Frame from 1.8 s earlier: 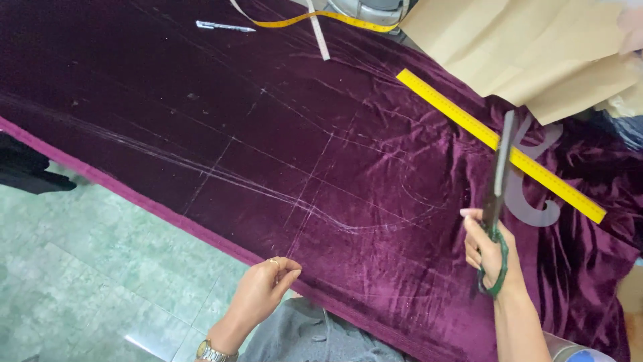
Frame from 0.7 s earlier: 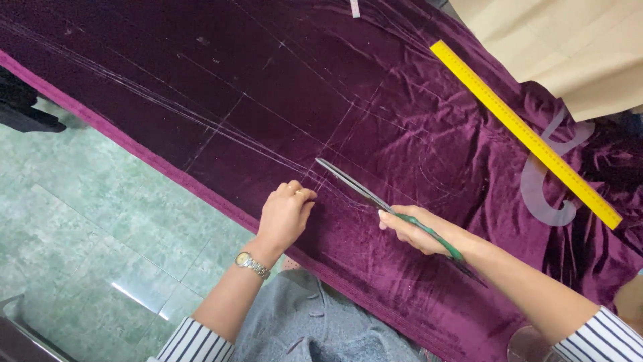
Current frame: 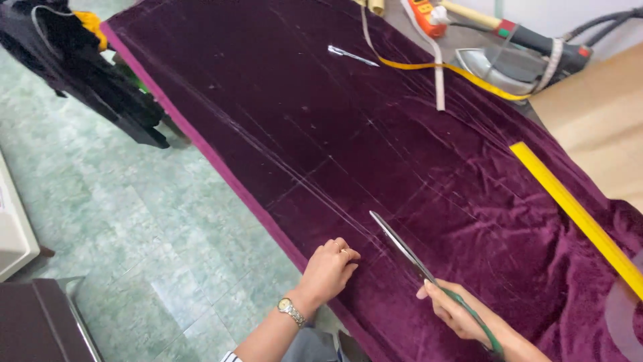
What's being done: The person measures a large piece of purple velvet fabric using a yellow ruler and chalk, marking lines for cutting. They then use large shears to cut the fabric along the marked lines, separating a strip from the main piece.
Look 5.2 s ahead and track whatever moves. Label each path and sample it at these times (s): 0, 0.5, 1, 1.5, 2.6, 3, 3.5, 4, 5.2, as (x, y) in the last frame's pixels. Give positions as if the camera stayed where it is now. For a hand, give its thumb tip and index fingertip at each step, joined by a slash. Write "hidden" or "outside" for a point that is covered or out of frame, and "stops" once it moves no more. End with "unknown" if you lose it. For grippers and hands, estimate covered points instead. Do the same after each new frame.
large green-handled shears: (430, 279) (329, 212) (276, 171) (264, 103) (140, 24) (97, 39) (77, 16) (66, 30) (19, 13)
chair draped with black clothes: (75, 65) (75, 65) (75, 65) (75, 65) (75, 65) (67, 57) (74, 55) (79, 40) hidden
left hand: (354, 266)/(358, 257) (234, 201)/(239, 195) (202, 163)/(206, 157) (197, 110)/(198, 110) (62, 5)/(67, 2) (80, 45)/(85, 38) (53, 66)/(62, 57) (67, 55)/(73, 52) (90, 18)/(89, 16)
right hand: (426, 282)/(416, 299) (316, 222)/(325, 228) (266, 175)/(269, 188) (255, 103)/(256, 117) (132, 26)/(130, 38) (95, 36)/(90, 49) (72, 12)/(72, 24) (62, 27)/(58, 35) (10, 7)/(6, 14)

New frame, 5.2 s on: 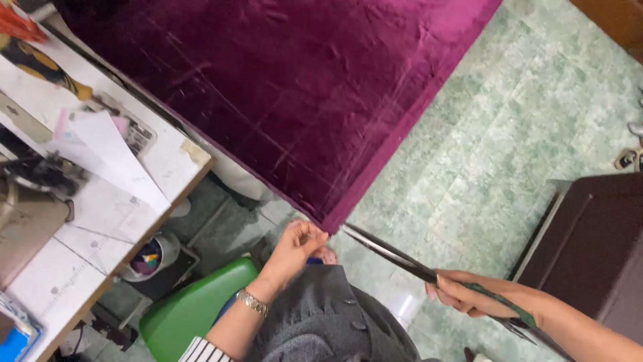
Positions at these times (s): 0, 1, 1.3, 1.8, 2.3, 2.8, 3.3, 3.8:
large green-handled shears: (427, 276) (410, 275) (407, 275) (399, 267) (396, 263) (395, 264) (395, 264) (382, 254)
right hand: (437, 278)/(434, 305) (415, 279)/(396, 268) (411, 280)/(393, 269) (403, 273)/(387, 271) (402, 270)/(392, 275) (396, 268)/(390, 280) (399, 266)/(397, 286) (379, 258)/(379, 275)

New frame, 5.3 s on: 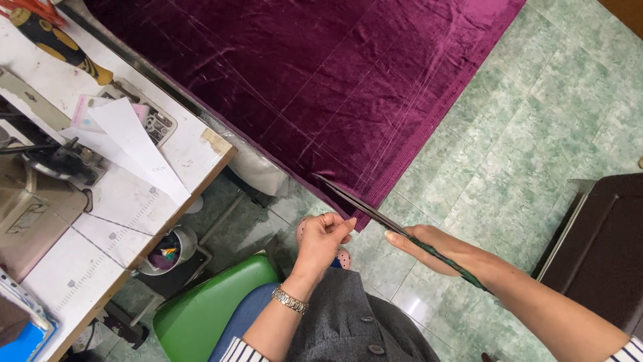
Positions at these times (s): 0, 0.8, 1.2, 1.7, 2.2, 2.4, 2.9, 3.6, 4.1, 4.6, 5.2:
large green-handled shears: (398, 230) (383, 217) (379, 212) (369, 205) (365, 199) (351, 190) (346, 185) (321, 169) (319, 171) stops
narrow purple velvet strip: (330, 202) (331, 204) (319, 197) (314, 189) (310, 187) (309, 184) (304, 181) (292, 171) (286, 169) (253, 146) (253, 146)
left hand: (355, 223)/(352, 229) (355, 220)/(352, 228) (306, 177)/(290, 181) (289, 165)/(290, 173) (289, 168)/(291, 174) (290, 168)/(291, 173) (290, 168)/(291, 173) (289, 167)/(288, 174) (289, 167)/(289, 174) (190, 83)/(184, 71) (202, 52)/(188, 20)
right hand: (386, 232)/(407, 258) (373, 220)/(396, 242) (369, 213)/(393, 240) (355, 203)/(377, 231) (357, 199)/(381, 228) (340, 189)/(365, 217) (332, 186)/(361, 212) (311, 169)/(334, 197) (305, 171)/(334, 199) (304, 170)/(340, 197) (301, 170)/(335, 193)

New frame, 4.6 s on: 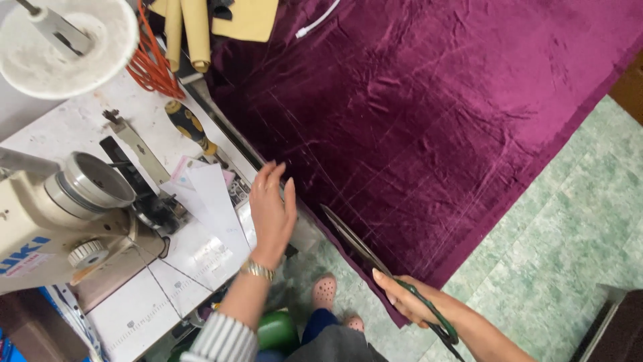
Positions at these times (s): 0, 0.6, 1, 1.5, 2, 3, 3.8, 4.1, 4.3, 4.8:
large green-handled shears: (383, 271) (383, 272) (378, 267) (374, 260) (374, 259) (358, 247) (340, 221) (331, 207) (328, 202) (322, 193)
narrow purple velvet strip: (344, 252) (344, 252) (344, 252) (327, 232) (325, 228) (318, 224) (312, 217) (312, 213) stops
left hand: (291, 182)/(285, 168) (298, 150)/(291, 122) (282, 149)/(269, 131) (302, 204)/(303, 211) (310, 205)/(309, 215) (310, 208)/(308, 217) (311, 208)/(309, 214) stops
right hand: (374, 271)/(403, 302) (371, 271)/(400, 298) (369, 267)/(397, 296) (361, 258)/(396, 288) (361, 257)/(387, 283) (348, 243)/(371, 276) (324, 214)/(353, 240) (317, 202)/(344, 230) (315, 197)/(340, 227) (308, 189)/(338, 214)

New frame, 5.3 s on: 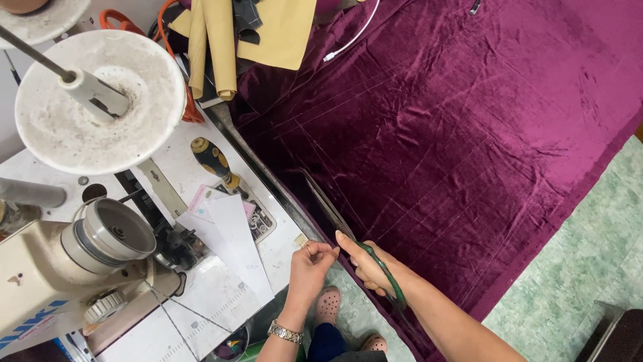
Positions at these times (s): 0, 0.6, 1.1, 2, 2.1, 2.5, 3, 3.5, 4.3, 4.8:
large green-handled shears: (350, 237) (339, 217) (338, 219) (325, 203) (326, 203) (320, 193) (316, 191) (347, 217) (384, 155) (367, 109)
narrow purple velvet strip: (339, 257) (338, 253) (339, 256) (338, 257) (338, 257) (338, 260) (335, 259) (336, 261) (303, 197) (297, 193)
left hand: (336, 249)/(336, 255) (338, 249)/(336, 254) (336, 252)/(335, 255) (334, 254)/(334, 256) (335, 254)/(335, 257) (334, 257)/(333, 262) (333, 258)/(332, 261) (335, 255)/(334, 260) (308, 186)/(297, 182) (287, 176)/(279, 174)
right hand: (335, 230)/(361, 260) (325, 212)/(350, 242) (323, 215)/(345, 245) (309, 198)/(337, 224) (310, 199)/(340, 224) (304, 187)/(326, 218) (300, 190)/(309, 214) (332, 212)/(352, 242) (374, 165)/(388, 177) (363, 112)/(384, 127)

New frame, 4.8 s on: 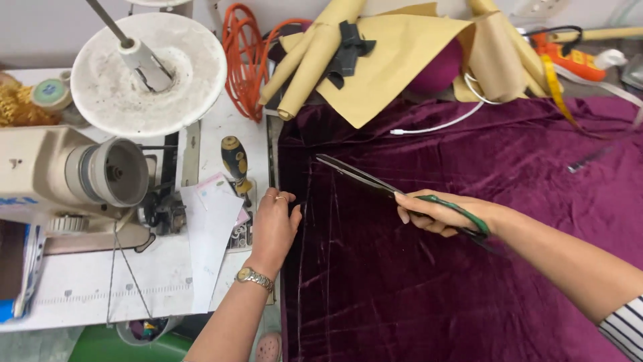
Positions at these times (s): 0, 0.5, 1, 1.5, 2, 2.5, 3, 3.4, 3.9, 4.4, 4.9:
large green-handled shears: (400, 195) (402, 195) (387, 177) (370, 158) (359, 155) (354, 169) (295, 253) (218, 356) outside outside hidden
narrow purple velvet strip: (294, 226) (291, 219) (290, 210) (287, 201) (289, 201) (284, 204) (260, 259) outside outside outside hidden
left hand: (296, 206)/(291, 200) (286, 200)/(284, 199) (283, 201)/(282, 201) (286, 203)/(284, 200) (286, 204)/(284, 200) (282, 204)/(280, 204) (237, 255)/(231, 248) outside/(62, 340) outside outside unknown
right hand: (394, 196)/(406, 222) (400, 183)/(410, 219) (380, 162)/(395, 195) (365, 165)/(396, 166) (354, 162)/(381, 167) (354, 183)/(374, 182) (276, 297)/(289, 287) outside outside outside unknown

